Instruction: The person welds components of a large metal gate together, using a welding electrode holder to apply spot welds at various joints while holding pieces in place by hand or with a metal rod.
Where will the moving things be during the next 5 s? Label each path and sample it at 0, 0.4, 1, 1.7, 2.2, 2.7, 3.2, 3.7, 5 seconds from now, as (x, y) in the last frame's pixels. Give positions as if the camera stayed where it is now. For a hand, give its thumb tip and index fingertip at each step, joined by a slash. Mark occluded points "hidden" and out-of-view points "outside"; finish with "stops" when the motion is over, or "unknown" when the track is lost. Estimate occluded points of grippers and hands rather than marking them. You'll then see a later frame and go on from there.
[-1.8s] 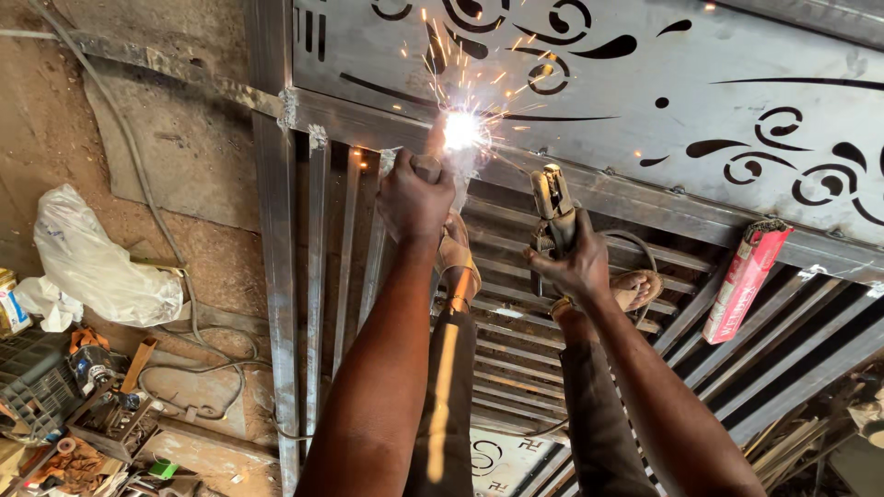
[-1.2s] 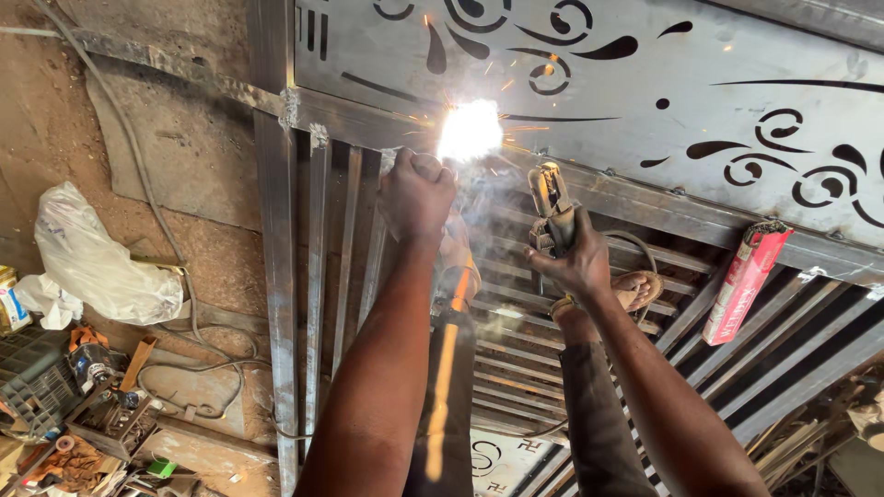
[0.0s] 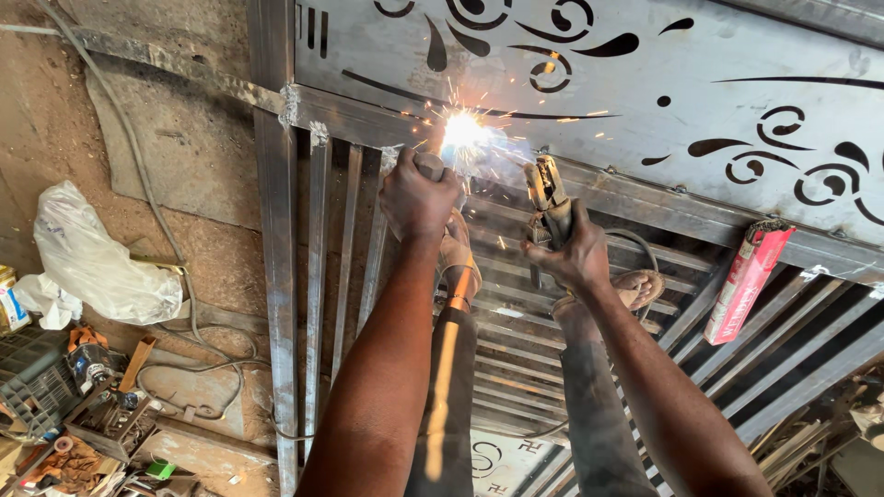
welding electrode holder with rod: (554, 202) (550, 205) (546, 205) (540, 210) (538, 206) (557, 200) (478, 181) (432, 179) (433, 129)
short thick metal chisel: (434, 150) (431, 153) (430, 156) (433, 160) (440, 159) (438, 142) (355, 129) (319, 89) (283, 68)
left hand: (447, 171)/(417, 154) (441, 175)/(418, 166) (445, 178)/(421, 167) (442, 182)/(424, 171) (458, 181)/(424, 166) (457, 179)/(426, 169) (364, 163)/(344, 167) (319, 120)/(292, 105) (283, 101)/(258, 62)
right hand: (526, 244)/(558, 216) (523, 246)/(553, 216) (520, 246)/(553, 218) (517, 247)/(554, 220) (517, 247)/(552, 220) (520, 241)/(557, 212) (447, 221)/(483, 193) (400, 214)/(440, 195) (389, 170)/(443, 146)

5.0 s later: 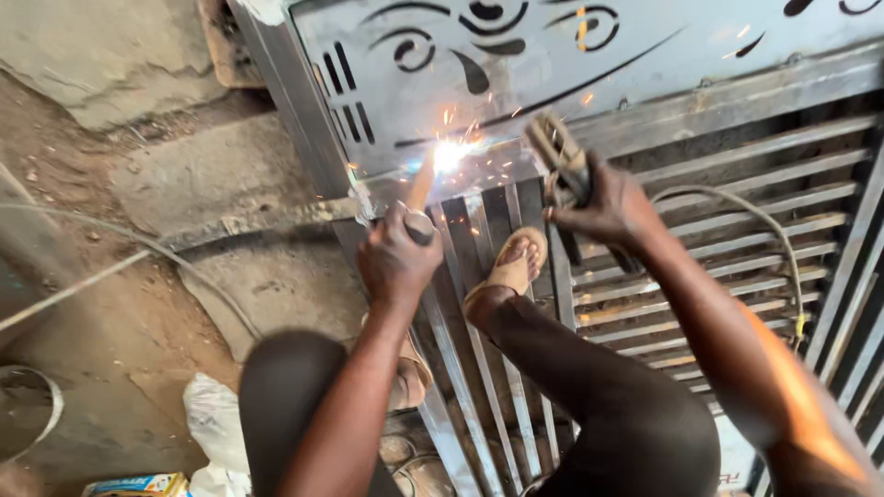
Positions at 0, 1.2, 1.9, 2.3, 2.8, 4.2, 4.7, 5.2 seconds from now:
welding electrode holder with rod: (569, 162) (531, 68) (517, 68) (507, 73) (507, 76) (495, 99) (482, 107) (472, 111)
short thick metal chisel: (420, 196) (366, 77) (361, 70) (361, 66) (362, 75) (332, 117) (337, 133) (336, 136)
left hand: (433, 222)/(399, 204) (371, 80)/(349, 69) (364, 74)/(341, 60) (358, 64)/(342, 58) (358, 72)/(340, 64) (325, 125)/(295, 112) (340, 145)/(309, 127) (339, 143)/(311, 130)
right hand: (553, 222)/(583, 169) (518, 121)/(548, 80) (506, 128)/(540, 84) (504, 136)/(538, 90) (505, 138)/(536, 87) (501, 157)/(515, 112) (489, 162)/(505, 114) (482, 165)/(494, 114)

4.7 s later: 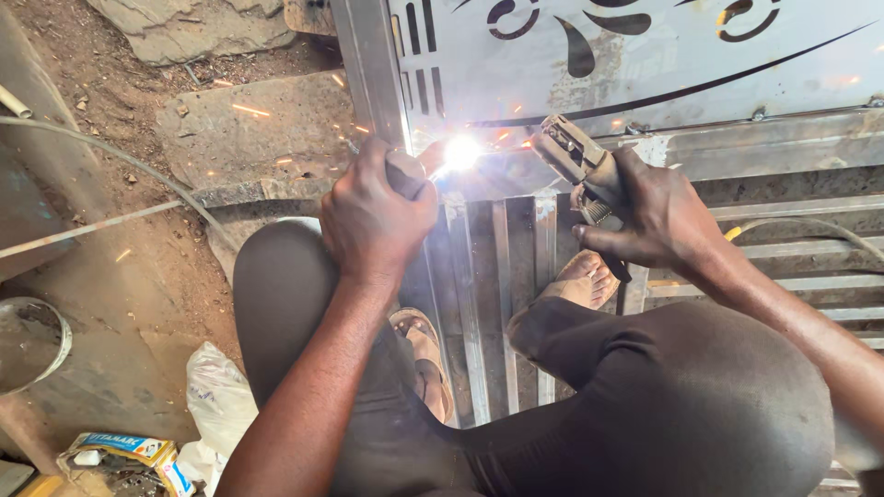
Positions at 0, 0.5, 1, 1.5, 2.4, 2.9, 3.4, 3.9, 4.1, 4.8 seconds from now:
welding electrode holder with rod: (591, 167) (579, 169) (572, 168) (571, 169) (575, 167) (569, 163) (564, 167) (603, 144) (611, 135) (545, 184)
short thick metal chisel: (418, 166) (417, 169) (424, 170) (423, 171) (426, 170) (429, 164) (420, 176) (424, 173) (411, 166) (373, 163)
left hand: (418, 180)/(388, 153) (417, 178)/(389, 156) (432, 177)/(398, 158) (418, 166)/(402, 163) (427, 180)/(399, 167) (429, 183)/(395, 158) (417, 177)/(398, 177) (427, 195)/(379, 163) (395, 184)/(373, 183) (365, 169)/(323, 140)
right hand: (584, 232)/(617, 180) (576, 235)/(604, 177) (568, 233)/(598, 172) (573, 233)/(600, 171) (578, 231)/(604, 171) (571, 229)/(604, 179) (568, 228)/(598, 171) (588, 213)/(624, 154) (594, 214)/(628, 153) (545, 242)/(566, 187)

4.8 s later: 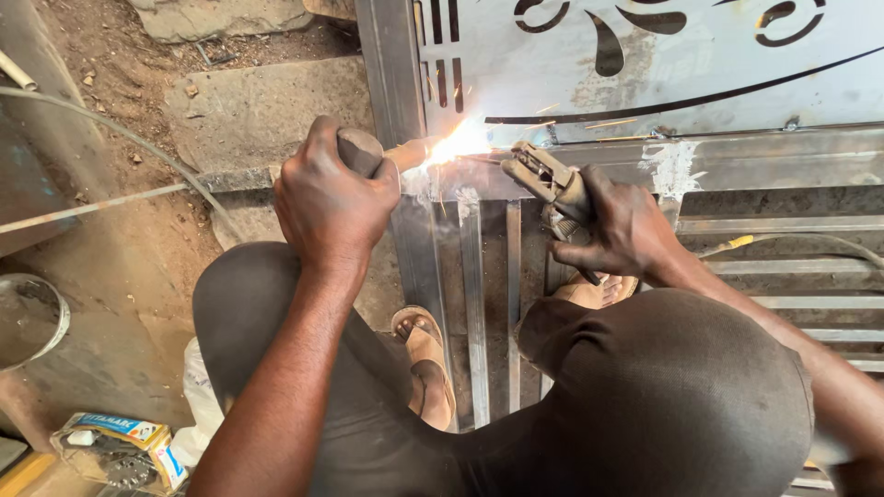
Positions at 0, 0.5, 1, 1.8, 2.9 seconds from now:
welding electrode holder with rod: (562, 189) (560, 179) (569, 189) (538, 224) (529, 221)
short thick metal chisel: (387, 155) (394, 166) (404, 161) (425, 148) (415, 140)
left hand: (378, 160)/(335, 126) (386, 172)/(348, 147) (395, 168)/(375, 152) (422, 164)/(383, 122) (416, 148)/(392, 114)
right hand: (557, 249)/(584, 193) (557, 239)/(584, 188) (559, 247)/(580, 187) (529, 278)/(561, 225) (503, 271)/(556, 227)

